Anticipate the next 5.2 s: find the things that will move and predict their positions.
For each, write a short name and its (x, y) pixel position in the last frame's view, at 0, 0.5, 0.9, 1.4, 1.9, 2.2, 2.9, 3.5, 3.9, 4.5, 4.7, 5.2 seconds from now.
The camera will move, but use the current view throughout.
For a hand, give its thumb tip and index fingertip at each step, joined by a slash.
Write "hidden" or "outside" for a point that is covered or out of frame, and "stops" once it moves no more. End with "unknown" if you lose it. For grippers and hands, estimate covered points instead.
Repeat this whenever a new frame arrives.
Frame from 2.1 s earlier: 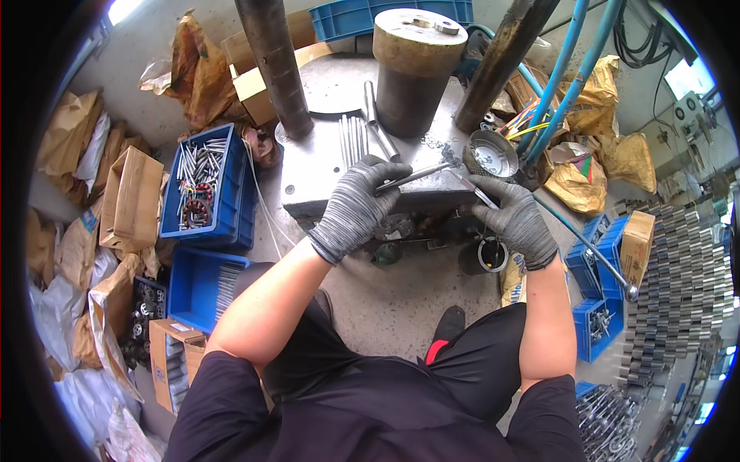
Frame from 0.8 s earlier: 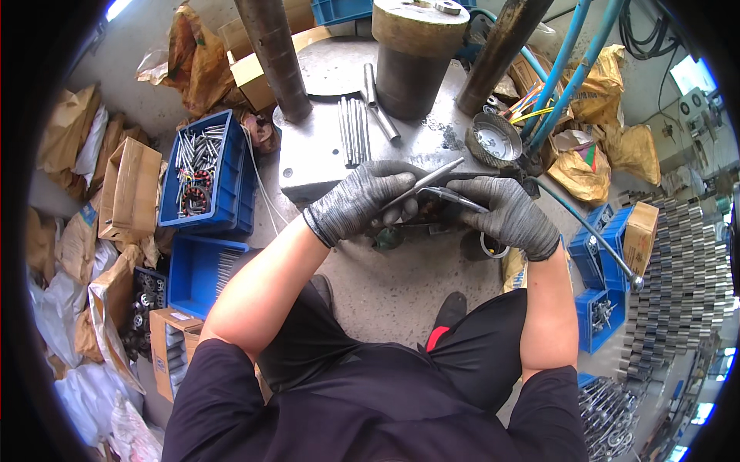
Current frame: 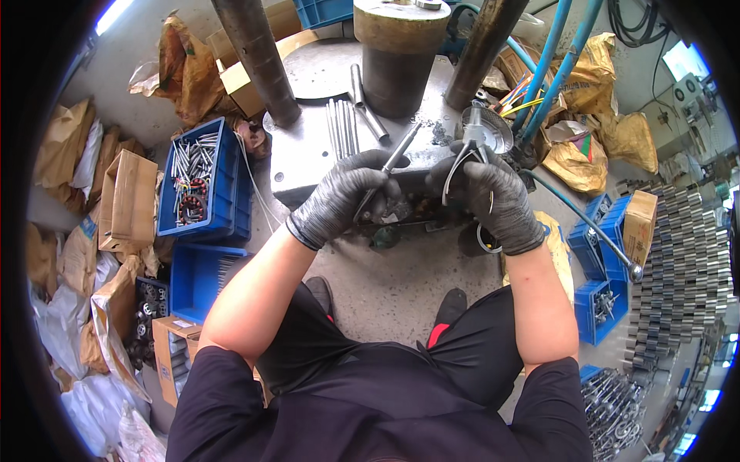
metal circlip pliers: (472, 144) (444, 162) (457, 161) (502, 146) (492, 160) (486, 151) (424, 171) (422, 169) (459, 143) (472, 164) (474, 165) (447, 156)
slim steel shaft: (388, 166) (401, 192) (406, 190) (399, 179) (322, 122) (295, 123) (288, 136) stops
slim steel shaft: (332, 129) (332, 129) (332, 129) (332, 129) (332, 129) (332, 129) (332, 129) (325, 120) (353, 132) (390, 167) (392, 177) (397, 201)
left hand: (383, 169)/(402, 165) (411, 203)/(417, 179) (415, 201)/(418, 174) (390, 180)/(413, 178) (331, 134)/(334, 123) (292, 140)/(297, 128) (351, 144)/(327, 118) (326, 133)/(320, 116) (367, 146)/(376, 127) (402, 172)/(403, 160) (404, 167)/(411, 168) (382, 162)/(395, 167)
right hand: (468, 167)/(443, 150) (444, 167)/(438, 154) (444, 171)/(435, 155) (499, 149)/(487, 136) (511, 149)/(489, 141) (475, 161)/(469, 150) (438, 180)/(433, 163) (431, 175)/(432, 166) (433, 160)/(439, 157) (445, 172)/(448, 166) (440, 177)/(445, 170) (421, 170)/(431, 164)

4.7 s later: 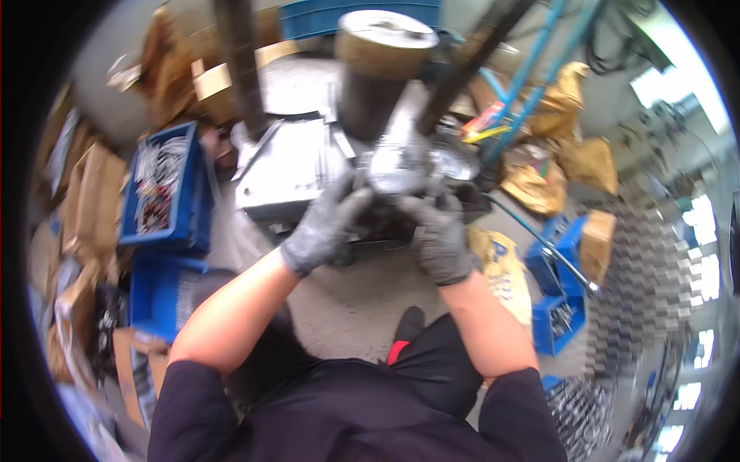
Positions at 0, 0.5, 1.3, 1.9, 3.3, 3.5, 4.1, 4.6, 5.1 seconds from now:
metal circlip pliers: (435, 191) (408, 180) (381, 185) (396, 207) (426, 193) (428, 201) (411, 213) (399, 218) (393, 217)
slim steel shaft: (357, 201) (353, 222) (362, 186) hidden (369, 179) (373, 187) (387, 193) (383, 196) (376, 192)
left hand: (368, 190)/(374, 191) (345, 184)/(356, 188) (353, 200)/(351, 206) (340, 184)/(341, 188) (355, 191)/(359, 174) (355, 197)/(359, 179) (370, 220)/(381, 187) (362, 201)/(376, 188) (350, 199)/(373, 182)
right hand: (402, 201)/(408, 195) (383, 193)/(392, 187) (362, 200)/(366, 183) (400, 226)/(401, 185) (431, 207)/(424, 179) (435, 217)/(423, 188) (419, 238)/(404, 208) (408, 243)/(389, 214) (401, 242)/(383, 210)

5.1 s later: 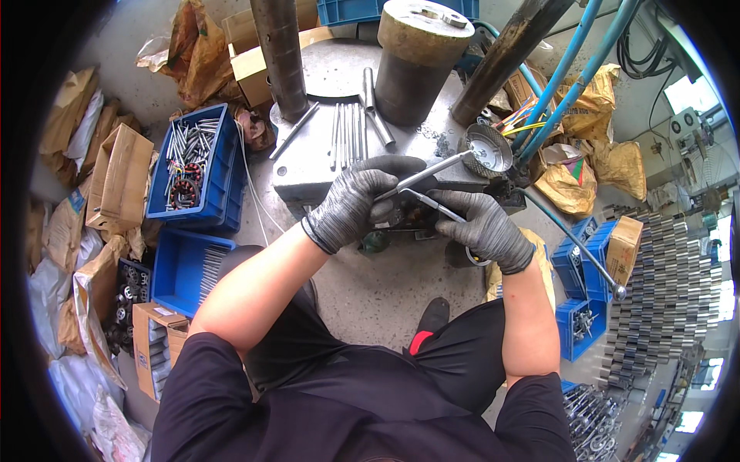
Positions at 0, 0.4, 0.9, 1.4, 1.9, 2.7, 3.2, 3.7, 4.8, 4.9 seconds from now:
metal circlip pliers: (435, 204) (425, 204) (428, 187) (416, 161) (421, 167) (468, 140) (450, 163) (420, 179) (456, 168) (468, 167)
slim steel shaft: (423, 176) (412, 157) (363, 136) (362, 119) (351, 137) (367, 145) (392, 150) (364, 150) (389, 140) (400, 142)
left hand: (394, 182)/(417, 168) (383, 160)/(418, 155) (361, 139)/(383, 125) (370, 146)/(375, 124) (359, 151)/(367, 142) (382, 154)/(385, 152) (407, 175)/(405, 174) (382, 159)/(383, 159) (390, 157)/(394, 146) (390, 161)/(395, 146)
right hand: (441, 230)/(425, 197) (426, 235)/(407, 205) (442, 199)/(435, 179) (428, 172)/(423, 152) (429, 177)/(427, 164) (443, 158)/(449, 153) (427, 186)/(431, 161) (447, 206)/(430, 166) (459, 188)/(454, 160) (461, 185)/(459, 158)

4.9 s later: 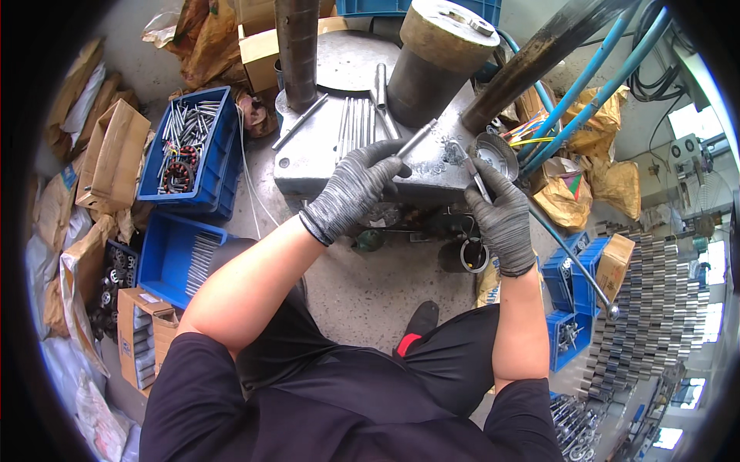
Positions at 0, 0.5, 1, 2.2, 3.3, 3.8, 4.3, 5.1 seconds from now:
metal circlip pliers: (476, 177) (474, 193) (446, 213) (449, 218) (476, 177) (438, 194) (432, 187) (445, 169)
slim steel shaft: (410, 144) (420, 173) (430, 191) (414, 190) (318, 115) (308, 116) stops
slim steel shaft: (342, 128) (342, 128) (342, 128) (342, 128) (342, 128) (342, 128) (338, 116) (354, 116)
left hand: (400, 163)/(405, 148) (396, 178)/(408, 160) (414, 186)/(419, 189) (402, 169)/(417, 183) (308, 127)/(312, 117) (338, 134)/(337, 118) (332, 134)/(336, 120) (349, 108)/(354, 100)
right hand: (468, 194)/(469, 166) (473, 212)/(470, 182) (452, 233)/(441, 204) (463, 250)/(434, 223) (461, 199)/(463, 179) (443, 205)/(440, 185) (437, 194)/(436, 177) (443, 177)/(446, 169)

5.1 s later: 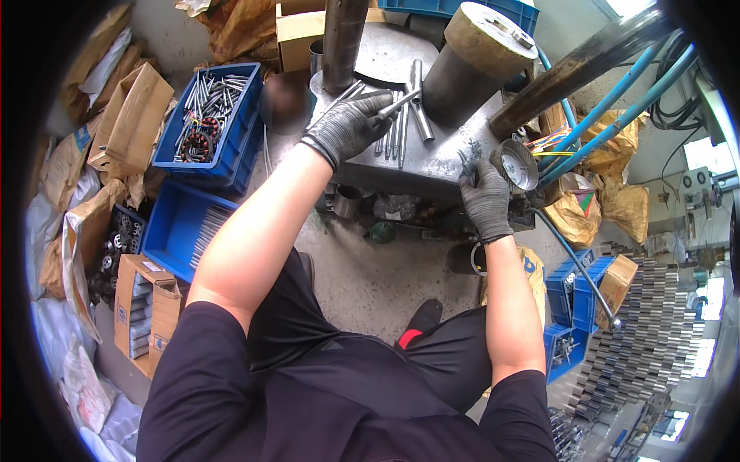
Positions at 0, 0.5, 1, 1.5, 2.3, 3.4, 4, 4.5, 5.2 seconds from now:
metal circlip pliers: (468, 170) (452, 180) (479, 169) (484, 176) (457, 175) (475, 179) (497, 192) (483, 194) (459, 201)
slim steel shaft: (395, 105) (386, 101) (406, 124) (445, 150) (403, 130) (430, 133) (450, 165) (459, 162) (459, 172)
left hand: (384, 98)/(389, 92) (397, 103)/(404, 95) (413, 130)/(424, 123) (455, 181)/(452, 172) (421, 147)/(421, 147) (435, 155)/(431, 147) (427, 172)/(436, 156) (442, 186)/(450, 165) (432, 172)/(451, 166)
right hand: (465, 177)/(469, 170) (453, 183)/(455, 173) (452, 176)/(460, 170) (461, 178)/(462, 171) (474, 202)/(467, 164) (479, 196)/(475, 167) (493, 215)/(488, 185) (479, 221)/(472, 188) (463, 230)/(450, 196)

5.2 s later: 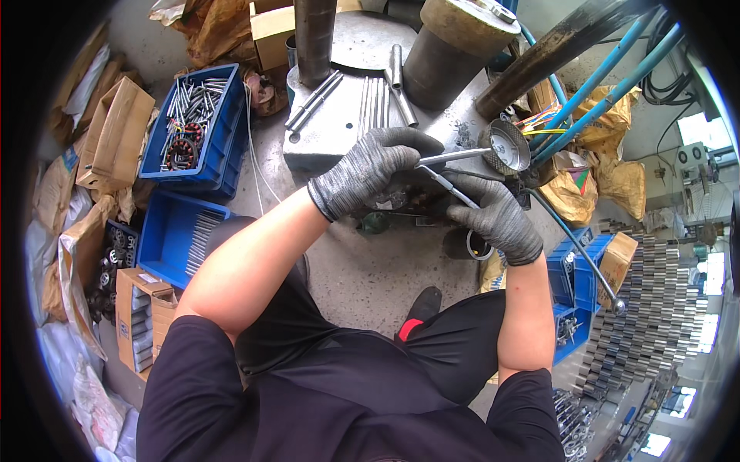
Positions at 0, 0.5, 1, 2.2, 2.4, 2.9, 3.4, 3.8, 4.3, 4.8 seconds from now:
metal circlip pliers: (449, 187) (441, 185) (484, 166) (465, 158) (479, 151) (465, 150) (473, 162) (457, 153) (480, 146) (446, 159)
slim steel shaft: (445, 157) (441, 150) (408, 117) (395, 118) (400, 122) (436, 140) (450, 157) (402, 112) (389, 110) (379, 117)
left hand: (417, 159)/(437, 151) (410, 148)/(438, 147) (390, 113)/(417, 114) (404, 136)/(413, 129) (412, 144)/(419, 136) (435, 170)/(433, 161) (430, 169)/(428, 157) (411, 143)/(409, 142) (400, 135)/(402, 135) (399, 136)/(403, 136)
right hand: (454, 217)/(438, 182) (437, 211)/(429, 175) (461, 184)/(462, 168) (455, 165)/(457, 157) (456, 156)/(464, 152) (436, 173)/(443, 163) (445, 172)/(445, 157) (442, 161)/(447, 154) (456, 152)/(471, 129) (465, 185)/(457, 147)

